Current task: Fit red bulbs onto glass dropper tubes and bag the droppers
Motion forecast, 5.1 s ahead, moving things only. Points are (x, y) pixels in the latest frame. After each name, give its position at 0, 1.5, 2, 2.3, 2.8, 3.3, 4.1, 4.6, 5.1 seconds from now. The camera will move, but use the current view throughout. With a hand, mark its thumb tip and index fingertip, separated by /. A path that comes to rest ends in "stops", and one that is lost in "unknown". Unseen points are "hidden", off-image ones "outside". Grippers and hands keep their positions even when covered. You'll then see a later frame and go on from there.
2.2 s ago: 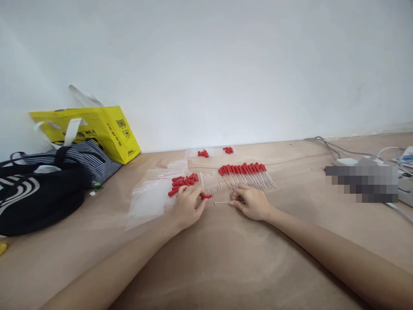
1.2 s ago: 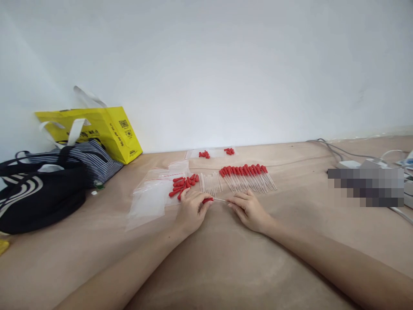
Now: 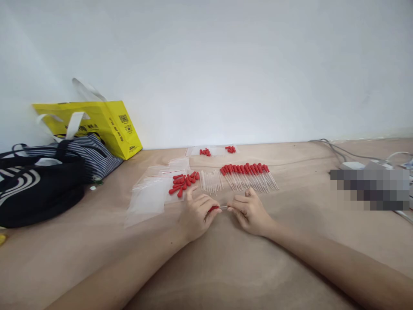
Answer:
red rubber bulb: (214, 208) (223, 170) stops
glass dropper tube: (226, 208) hidden hidden hidden hidden (228, 181) stops
red rubber bulb: hidden hidden hidden hidden hidden (177, 190) (213, 202) (215, 199) (215, 197)
glass dropper tube: hidden hidden hidden hidden (218, 176) (235, 203) (236, 200) (229, 200) (229, 199)
left hand: (220, 208)/(218, 211) (200, 197)/(201, 191) (194, 194)/(193, 193) (192, 193)/(187, 191) (175, 186)/(172, 189) (181, 191)/(174, 195) (215, 204)/(216, 205) (216, 199)/(219, 200) (216, 198)/(218, 200)
right hand: (232, 208)/(227, 211) (228, 177)/(228, 173) (224, 178)/(226, 176) (222, 180)/(224, 180) (226, 180)/(227, 182) (243, 207)/(245, 208) (238, 200)/(240, 203) (233, 201)/(229, 202) (233, 202)/(229, 205)

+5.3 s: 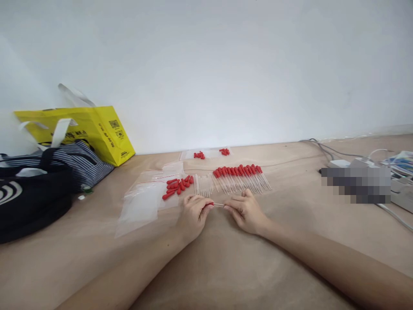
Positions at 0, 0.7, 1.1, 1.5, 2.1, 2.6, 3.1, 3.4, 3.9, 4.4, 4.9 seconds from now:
red rubber bulb: (210, 205) (213, 214) (210, 213) (209, 197) (215, 173) stops
glass dropper tube: (223, 206) (224, 214) (224, 211) (224, 202) hidden hidden hidden (219, 186) stops
red rubber bulb: hidden hidden hidden hidden hidden (171, 192) (169, 195) (170, 194) (214, 212) (208, 204) (209, 205)
glass dropper tube: hidden hidden hidden hidden hidden hidden hidden (223, 191) (229, 208) (230, 200) (223, 206)
left hand: (212, 205)/(214, 207) (217, 215)/(218, 219) (215, 216)/(215, 215) (203, 206)/(202, 192) (187, 196)/(187, 195) (177, 193)/(174, 191) (171, 194)/(170, 193) (167, 194)/(169, 194) (213, 213)/(217, 210) (207, 207)/(211, 207) (209, 207)/(212, 208)
right hand: (228, 207)/(224, 211) (228, 213)/(227, 219) (226, 213)/(223, 214) (228, 204)/(225, 204) (219, 181)/(219, 179) (216, 182)/(216, 182) (215, 184)/(217, 185) (227, 193)/(229, 195) (235, 212)/(237, 207) (233, 202)/(234, 204) (227, 208)/(225, 212)

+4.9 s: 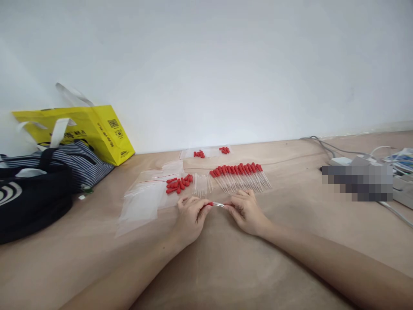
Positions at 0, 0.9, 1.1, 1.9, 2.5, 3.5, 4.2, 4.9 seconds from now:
red rubber bulb: (208, 204) (211, 214) (210, 214) (208, 219) (207, 216) (212, 172) stops
glass dropper tube: (223, 205) (223, 213) (223, 214) (222, 217) (221, 214) hidden hidden (217, 185)
left hand: (209, 205)/(212, 207) (212, 213)/(214, 216) (212, 214)/(214, 218) (216, 217)/(215, 220) (215, 216)/(214, 218) (178, 191)/(178, 190) (178, 192)/(177, 191) (191, 204)/(190, 206)
right hand: (227, 206)/(225, 210) (227, 214)/(231, 220) (229, 213)/(228, 218) (223, 216)/(223, 221) (222, 216)/(221, 218) (217, 183)/(217, 183) (212, 181)/(213, 180) (237, 210)/(241, 211)

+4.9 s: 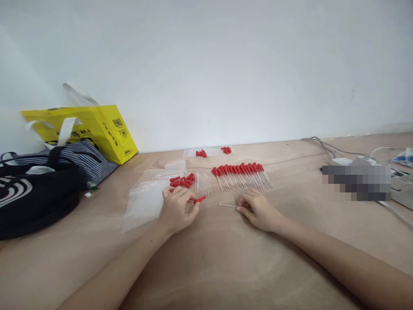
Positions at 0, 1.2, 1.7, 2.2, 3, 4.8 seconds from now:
red rubber bulb: (200, 200) (211, 203) (210, 208) (212, 215) (209, 208) (210, 174)
glass dropper tube: (229, 205) (226, 202) (226, 208) (226, 213) (222, 210) hidden
left hand: (195, 201)/(193, 203) (211, 206)/(215, 204) (213, 208)/(215, 210) (217, 215)/(218, 218) (213, 208)/(213, 209) (179, 191)/(183, 190)
right hand: (239, 208)/(242, 209) (232, 204)/(228, 205) (231, 209)/(227, 212) (229, 214)/(226, 217) (227, 213)/(224, 213) (213, 177)/(212, 178)

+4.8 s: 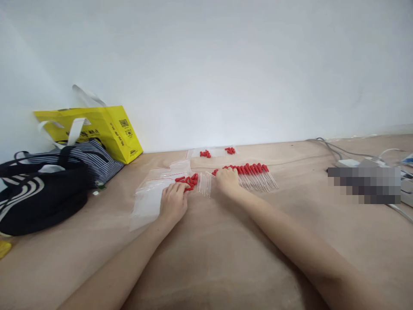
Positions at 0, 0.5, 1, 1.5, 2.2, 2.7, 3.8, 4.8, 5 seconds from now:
red rubber bulb: (188, 189) (211, 204) (215, 206) (217, 204) (219, 213) (217, 210) (220, 173) hidden hidden
left hand: (185, 190)/(188, 189) (212, 206)/(216, 204) (219, 208)/(219, 207) (219, 206)/(221, 206) (223, 211)/(223, 216) (223, 213)/(223, 211) (193, 192)/(191, 186) (185, 184)/(184, 185) (183, 182)/(183, 183)
right hand: (218, 177)/(217, 178) (245, 205)/(248, 204) (241, 200)/(242, 203) (235, 205)/(234, 210) (236, 210)/(234, 215) (233, 210)/(229, 211) (225, 183)/(225, 180) (211, 184)/(213, 186) (213, 182)/(215, 186)

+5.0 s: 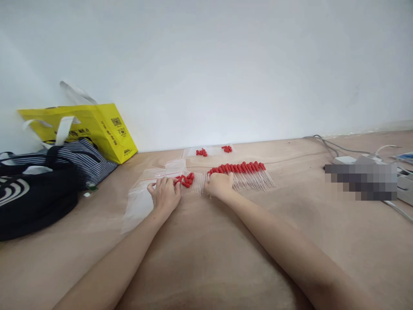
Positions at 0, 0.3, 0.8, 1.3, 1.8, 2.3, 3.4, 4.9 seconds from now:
red rubber bulb: (177, 182) (207, 207) (208, 203) (210, 204) (211, 211) (213, 214) (206, 204) (210, 172)
glass dropper tube: (210, 190) (230, 191) (230, 200) (226, 204) (226, 210) (226, 213) (221, 206) hidden
left hand: (178, 183)/(178, 184) (199, 205)/(202, 204) (210, 204)/(210, 205) (213, 206)/(215, 207) (217, 211)/(217, 215) (221, 215)/(219, 219) (213, 207)/(212, 196) (178, 185)/(176, 187)
right hand: (209, 182)/(211, 186) (229, 188)/(228, 192) (236, 204)/(233, 207) (232, 209)/(226, 210) (233, 212)/(227, 215) (229, 213)/(226, 217) (229, 209)/(225, 208) (208, 184)/(210, 185)

